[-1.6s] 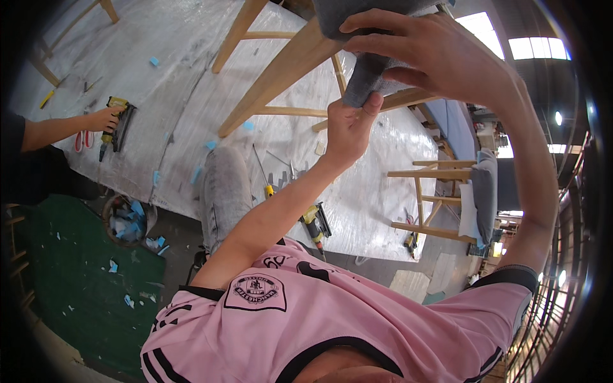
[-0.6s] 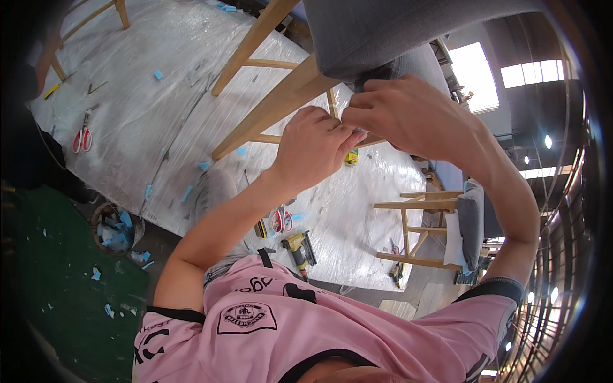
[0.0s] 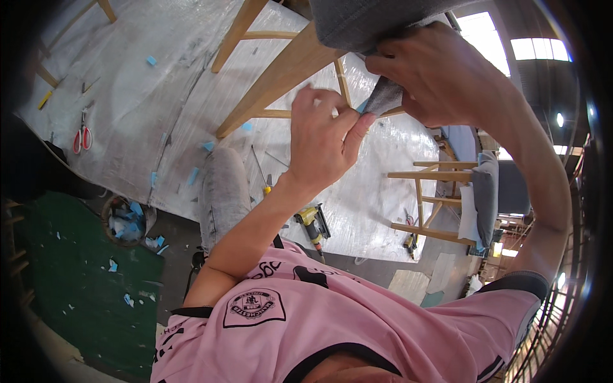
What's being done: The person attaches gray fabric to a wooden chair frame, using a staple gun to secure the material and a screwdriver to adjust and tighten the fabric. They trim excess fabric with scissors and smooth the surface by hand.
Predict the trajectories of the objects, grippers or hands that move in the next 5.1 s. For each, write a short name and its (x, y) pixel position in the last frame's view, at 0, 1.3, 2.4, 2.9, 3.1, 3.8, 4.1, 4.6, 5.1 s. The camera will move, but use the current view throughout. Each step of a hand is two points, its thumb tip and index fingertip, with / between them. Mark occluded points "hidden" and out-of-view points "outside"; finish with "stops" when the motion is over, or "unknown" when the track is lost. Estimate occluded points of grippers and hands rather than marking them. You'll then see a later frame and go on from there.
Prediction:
left hand: (372, 120)/(351, 126) (323, 89)/(304, 96) (350, 109)/(338, 114) (343, 107)/(326, 114) (341, 111)/(324, 116) (319, 97)/(301, 98) (314, 94)/(305, 100) (324, 97)/(309, 100) (329, 96)/(318, 87)
right hand: (414, 91)/(391, 69) (468, 50)/(457, 50) (392, 37)/(428, 22) (388, 44)/(428, 21) (477, 30)/(480, 13) (463, 80)/(463, 80) (398, 25)/(420, 21) (459, 16)/(441, 11) (345, 103)/(311, 82)

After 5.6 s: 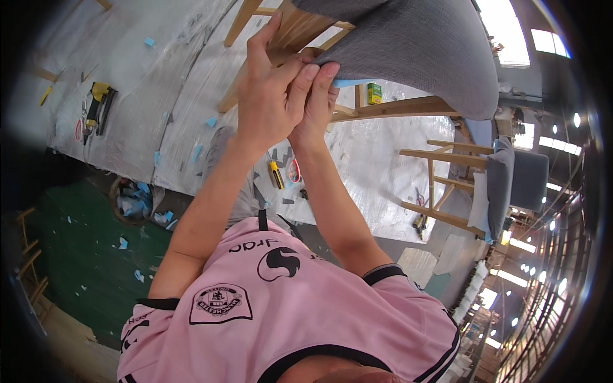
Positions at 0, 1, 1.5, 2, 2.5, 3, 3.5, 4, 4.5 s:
wooden chair with gray upholstery: (383, 38) (383, 38) (409, 48) (375, 3) outside outside (324, 9) outside outside
yellow and black pneumatic staple gun: (306, 194) (306, 194) (306, 194) (306, 194) (306, 194) (306, 194) (306, 194) (306, 194) (334, 192)
left hand: (318, 70)/(309, 64) (380, 55)/outside (374, 39)/outside outside outside outside (267, 5)/outside outside outside
right hand: (336, 67)/(307, 59) (313, 75)/(299, 69) (312, 54)/(310, 50) outside outside outside (339, 34)/(343, 28) (311, 208)/(297, 210) (336, 193)/(330, 190)

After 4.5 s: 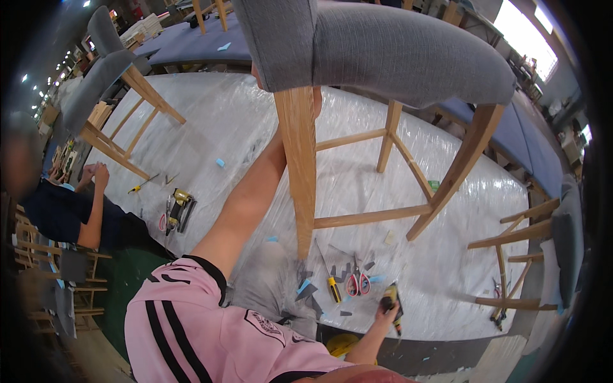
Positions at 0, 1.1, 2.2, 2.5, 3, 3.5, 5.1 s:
wooden chair with gray upholstery: (359, 81) (355, 81) (364, 92) (381, 91) (389, 114) (374, 122) (322, 89)
yellow and black pneumatic staple gun: (392, 302) (364, 179) (409, 282) (397, 319) (381, 317) stops
left hand: (303, 73)/(268, 53) (310, 82)/(275, 59) (301, 92)/(246, 63) (317, 80)/(244, 55) (316, 120)/(235, 83) (341, 159)/(250, 112) (250, 64)/(251, 65)
right hand: (399, 300)/(394, 297) (321, 156)/(337, 140) (384, 268)/(395, 261) (395, 305)/(383, 302) (384, 261)/(385, 264) (451, 102)/(462, 97) (466, 112)/(480, 116)

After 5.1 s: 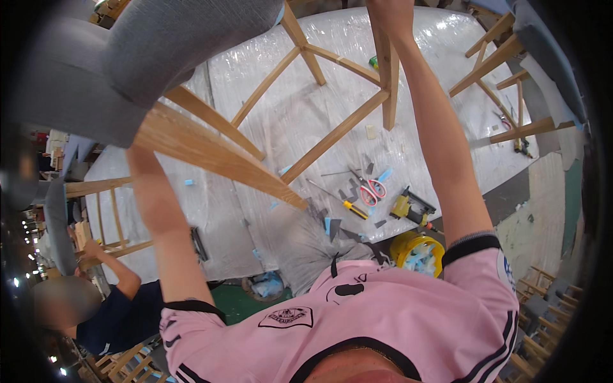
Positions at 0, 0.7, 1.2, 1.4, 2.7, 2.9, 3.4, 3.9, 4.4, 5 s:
wooden chair with gray upholstery: (192, 62) (252, 55) (232, 34) (260, 96) (225, 88) (225, 88) (255, 77) (228, 70) (199, 68) (178, 44)
screwdriver with yellow and black handle: (348, 205) (348, 205) (348, 205) (348, 205) (330, 152) (377, 129) (340, 89) (255, 93) (294, 86) (275, 38)
small wad of white stuffing: hidden hidden (173, 141) (219, 163) (290, 153) (343, 117) (297, 75) (272, 82) (250, 90) (210, 37)
left hand: (133, 94)/(137, 91) (139, 92)/(146, 95) (171, 144)/(183, 149) (210, 166)/(218, 160) (284, 179)/(278, 174) (287, 134)/(280, 129) (227, 66)/(215, 56) (220, 58)/(209, 44) (189, 83)/(176, 76) (191, 63)/(173, 45)
right hand: outside outside outside outside (291, 161)/(286, 150) (345, 126)/(339, 120) (298, 96)/(300, 80) (222, 119)/(226, 101) (252, 99)/(250, 85) (212, 51)/(222, 40)

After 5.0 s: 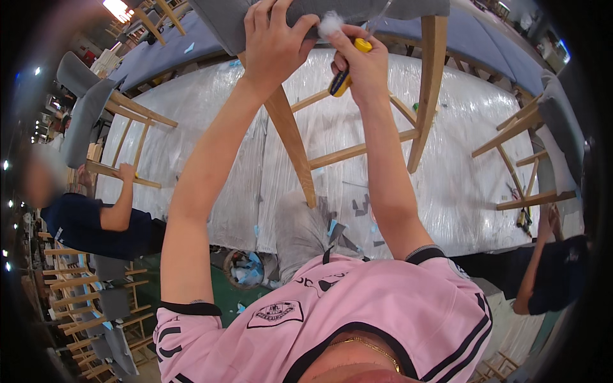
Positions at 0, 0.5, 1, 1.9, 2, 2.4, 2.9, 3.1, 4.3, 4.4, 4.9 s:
wooden chair with gray upholstery: (321, 17) (329, 26) (330, 26) (323, 17) (323, 17) (334, 27) (332, 22) (331, 24) hidden hidden hidden
screwdriver with yellow and black handle: (362, 45) (334, 50) (333, 45) (345, 48) (344, 47) (385, 89) (383, 75) (374, 62) (432, 124) (434, 123) (440, 123)
small wad of white stuffing: (330, 25) (311, 37) (311, 28) (323, 37) (323, 38) hidden hidden hidden hidden hidden hidden
left hand: (309, 34)/(309, 17) (305, 24)/(304, 19) (304, 23)/(303, 19) (312, 31)/(307, 27) (312, 33)/(308, 28) (314, 28)/(308, 22) (313, 30)/(308, 25) (324, 39)/(317, 34) unknown
right hand: (331, 32)/(334, 31) (305, 44)/(307, 36) (306, 37)/(308, 34) (315, 38)/(321, 41) (315, 39)/(322, 44) (381, 93)/(384, 93) (379, 76)/(383, 75) (368, 63)/(371, 62) (430, 135)/(430, 119) (429, 132)/(431, 118) (434, 134)/(436, 119)

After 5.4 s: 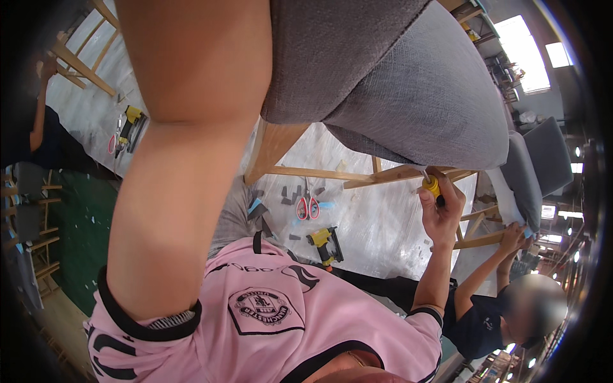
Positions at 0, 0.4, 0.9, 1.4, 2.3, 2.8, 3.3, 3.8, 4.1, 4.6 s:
wooden chair with gray upholstery: hidden hidden hidden hidden hidden hidden (366, 10) outside outside outside
screwdriver with yellow and black handle: (430, 184) (420, 185) (436, 159) (445, 148) (447, 121) (433, 144) (522, 23) hidden hidden outside
right hand: (415, 189)/(424, 173) (408, 190)/(414, 177) (418, 160)/(432, 145) (427, 149)/(442, 138) (428, 122)/(445, 110) (424, 144)/(432, 143) unknown

